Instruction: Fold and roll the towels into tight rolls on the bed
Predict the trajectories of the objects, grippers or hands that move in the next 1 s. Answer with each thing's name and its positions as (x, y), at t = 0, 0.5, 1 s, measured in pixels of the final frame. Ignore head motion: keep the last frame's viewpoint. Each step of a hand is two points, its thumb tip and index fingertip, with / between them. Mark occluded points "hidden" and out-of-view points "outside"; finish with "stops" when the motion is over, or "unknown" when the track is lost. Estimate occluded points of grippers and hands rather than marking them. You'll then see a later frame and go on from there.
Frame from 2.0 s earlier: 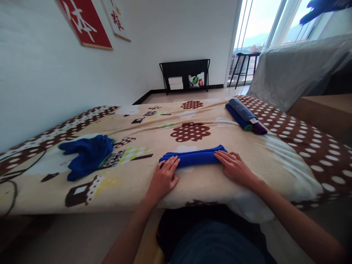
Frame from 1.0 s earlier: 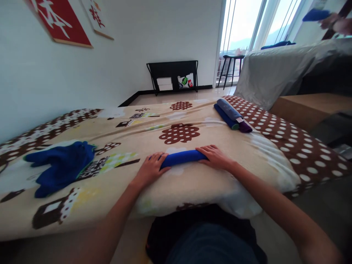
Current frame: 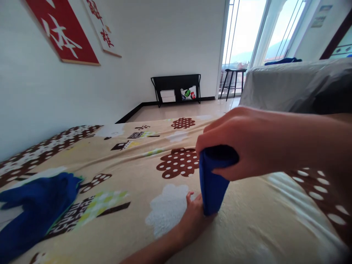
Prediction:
rolled blue towel: (215, 180) (229, 110) (224, 137)
left hand: (215, 215)/(218, 211) (193, 211)/(188, 186) (190, 215)/(189, 190)
right hand: (208, 168)/(212, 164) (231, 76)/(236, 82) (229, 149)/(231, 142)

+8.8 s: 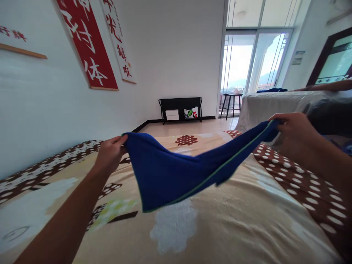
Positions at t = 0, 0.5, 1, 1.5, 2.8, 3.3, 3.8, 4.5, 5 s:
blue towel with green trim: (184, 174) (182, 151) (213, 197) (212, 223) (159, 180) (192, 209) (196, 213) stops
left hand: (129, 135)/(130, 140) (105, 132)/(101, 136) (130, 164)/(126, 165) (146, 221)/(151, 219) unknown
right hand: (271, 124)/(268, 122) (274, 126)/(274, 123) (255, 139)/(255, 137) (250, 170)/(250, 168) outside/(337, 84) (234, 156)/(234, 154) (232, 156)/(231, 153) (226, 148)/(228, 145) (257, 170)/(256, 163)

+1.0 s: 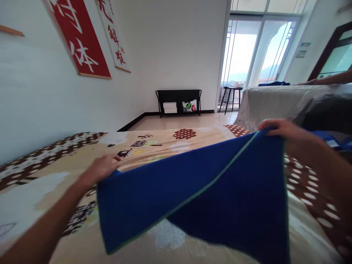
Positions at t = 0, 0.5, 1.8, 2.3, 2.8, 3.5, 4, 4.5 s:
blue towel with green trim: (212, 192) (209, 216) (156, 175) (189, 202) (193, 205) stops
left hand: (124, 159)/(119, 159) (142, 218)/(147, 215) unknown
right hand: (259, 133)/(259, 132) (250, 165)/(250, 163) outside (234, 151)/(233, 149) (231, 151)/(230, 148) (225, 142)/(227, 140) (257, 166)/(256, 158) (259, 211)/(253, 202)

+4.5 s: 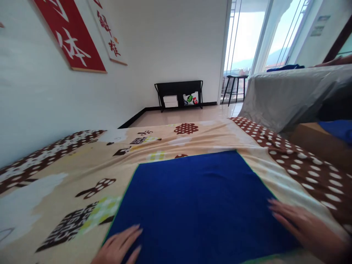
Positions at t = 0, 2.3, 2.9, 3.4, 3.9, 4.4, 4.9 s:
blue towel with green trim: (195, 202) (194, 197) (208, 192) (183, 176) (188, 138) (200, 199) (200, 201)
left hand: (135, 244)/(147, 224) (188, 156)/(186, 154) (167, 117)/(163, 118) (101, 103)/(96, 102) unknown

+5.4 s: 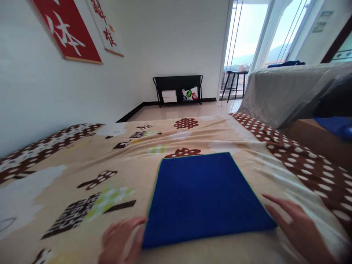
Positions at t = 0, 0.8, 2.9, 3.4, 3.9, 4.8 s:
left hand: (160, 229)/(166, 215) (192, 178)/(196, 166) unknown
right hand: (262, 213)/(257, 199) (199, 175)/(196, 165) (274, 227)/(264, 217) (263, 210)/(261, 203) (250, 214)/(257, 205) (265, 232)/(253, 214)

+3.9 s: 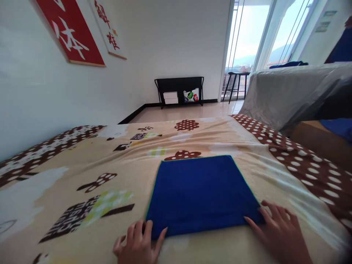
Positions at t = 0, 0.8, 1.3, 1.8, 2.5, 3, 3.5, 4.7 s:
blue towel with green trim: (201, 193) (200, 198) (199, 196) (202, 207) (202, 200) (202, 202) (202, 204) (200, 193)
left hand: (161, 231)/(152, 226) (155, 249)/(167, 229) (138, 239)/(147, 232) unknown
right hand: (252, 222)/(260, 212) (268, 242)/(255, 223) (268, 222)/(258, 214) (281, 235)/(271, 227) (255, 239)/(248, 217) (244, 228)/(240, 205) (268, 233)/(256, 221) (223, 211)/(219, 194)

